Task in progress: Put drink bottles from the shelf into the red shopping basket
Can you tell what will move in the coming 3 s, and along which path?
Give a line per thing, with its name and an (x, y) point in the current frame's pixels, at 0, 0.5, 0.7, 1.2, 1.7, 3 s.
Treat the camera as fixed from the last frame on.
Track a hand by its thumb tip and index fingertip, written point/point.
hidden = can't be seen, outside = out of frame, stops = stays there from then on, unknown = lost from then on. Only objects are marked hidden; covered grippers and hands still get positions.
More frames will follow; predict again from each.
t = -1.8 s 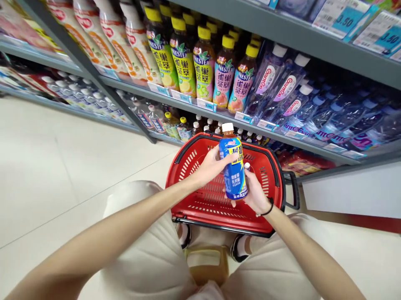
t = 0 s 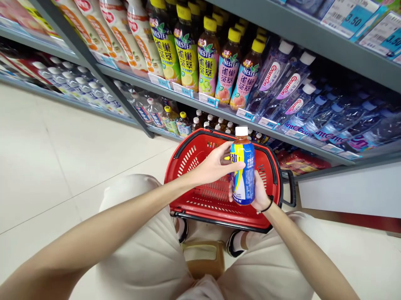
blue and yellow label tea bottle: (242, 167) (238, 178) (238, 181) (237, 178) (226, 153) (228, 154)
left hand: (246, 168)/(244, 148) (247, 177)/(239, 149) (248, 180)/(238, 153) (245, 172)/(237, 150) (228, 138)/(220, 129) (227, 138)/(228, 131)
right hand: (248, 166)/(230, 176) (245, 173)/(224, 194) (244, 174)/(226, 204) (245, 171)/(229, 203) (242, 173)/(231, 180) (235, 182)/(236, 174)

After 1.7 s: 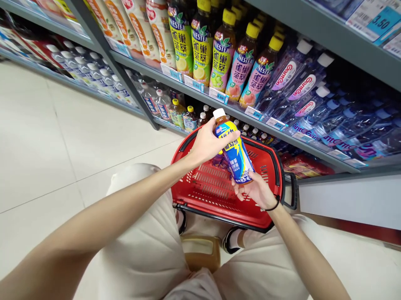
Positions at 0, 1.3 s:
left hand: (238, 134)/(229, 126) (237, 135)/(237, 128)
right hand: (248, 171)/(236, 176) (240, 179)/(241, 172)

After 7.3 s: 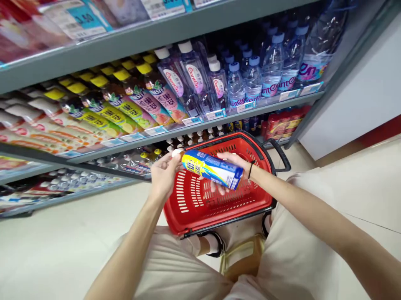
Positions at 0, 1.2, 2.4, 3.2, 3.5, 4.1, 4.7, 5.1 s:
blue and yellow label tea bottle: (209, 167) (232, 149) (220, 175) (208, 176) (209, 177) (210, 177) (201, 169) (201, 167)
red shopping basket: (219, 185) (220, 187) (210, 200) stops
left hand: (181, 153)/(181, 150) (227, 226)/(234, 214) (196, 163)/(209, 160) (196, 170)/(199, 154) (196, 170)/(199, 155) (195, 166)/(198, 156) (183, 157)/(189, 158) (179, 156)/(186, 158)
right hand: (213, 172)/(222, 175) (231, 151)/(229, 153) (218, 181)/(220, 180) (214, 182)/(216, 180) (214, 182)/(215, 182) (215, 180)/(217, 182) (219, 177)/(217, 175) (221, 167)/(220, 170)

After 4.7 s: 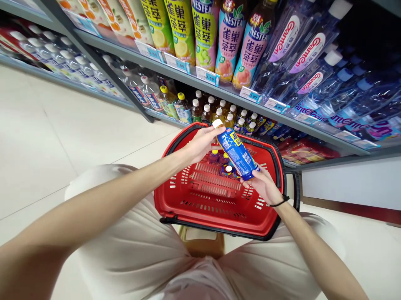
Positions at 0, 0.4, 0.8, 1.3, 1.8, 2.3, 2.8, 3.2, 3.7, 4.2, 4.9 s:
left hand: (228, 128)/(228, 133) (225, 125)/(226, 131) (229, 131)/(228, 131) (229, 129)/(222, 135) (219, 122)/(219, 130) (216, 128)/(216, 132) (217, 127)/(216, 133) (214, 127)/(214, 132) (213, 125)/(212, 131) (211, 124)/(210, 131) (211, 127)/(218, 126)
right hand: (251, 171)/(246, 167) (259, 164)/(252, 164) (265, 160)/(248, 167) (265, 160)/(247, 179) (255, 167)/(258, 158) (249, 173)/(258, 161) (262, 162)/(255, 164) (253, 172)/(257, 157) (259, 169)/(256, 165) (251, 178)/(251, 163) (245, 185)/(254, 164)

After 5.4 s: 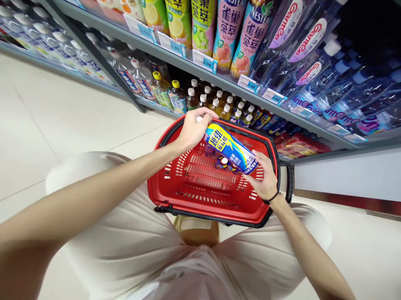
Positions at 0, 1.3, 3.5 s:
blue and yellow label tea bottle: (229, 148) (234, 146) (210, 161)
red shopping basket: (213, 173) (213, 173) (221, 178)
left hand: (210, 119)/(215, 120) (219, 122)/(218, 123) (196, 145)/(190, 146)
right hand: (244, 175)/(252, 159) (259, 153)/(243, 163) (243, 177)/(246, 171)

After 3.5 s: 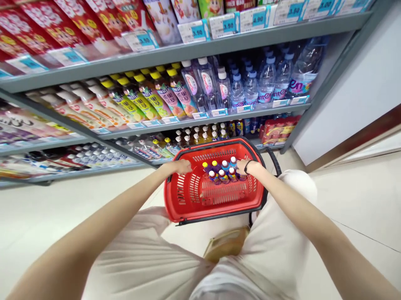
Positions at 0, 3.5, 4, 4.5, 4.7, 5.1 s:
yellow drink bottle with blue label: hidden (252, 125) (203, 162) (201, 156) (200, 154) (202, 159)
red shopping basket: (215, 182) (199, 177) stops
left hand: (188, 168)/(185, 171) (160, 144)/(158, 151) (210, 172)/(212, 160) (195, 147)/(200, 146) (194, 147)/(198, 145) (189, 150)/(195, 143)
right hand: (232, 173)/(235, 168) (255, 118)/(267, 122) (202, 147)/(215, 154) (209, 157)/(203, 172) (209, 157)/(206, 167) (212, 157)/(207, 177)

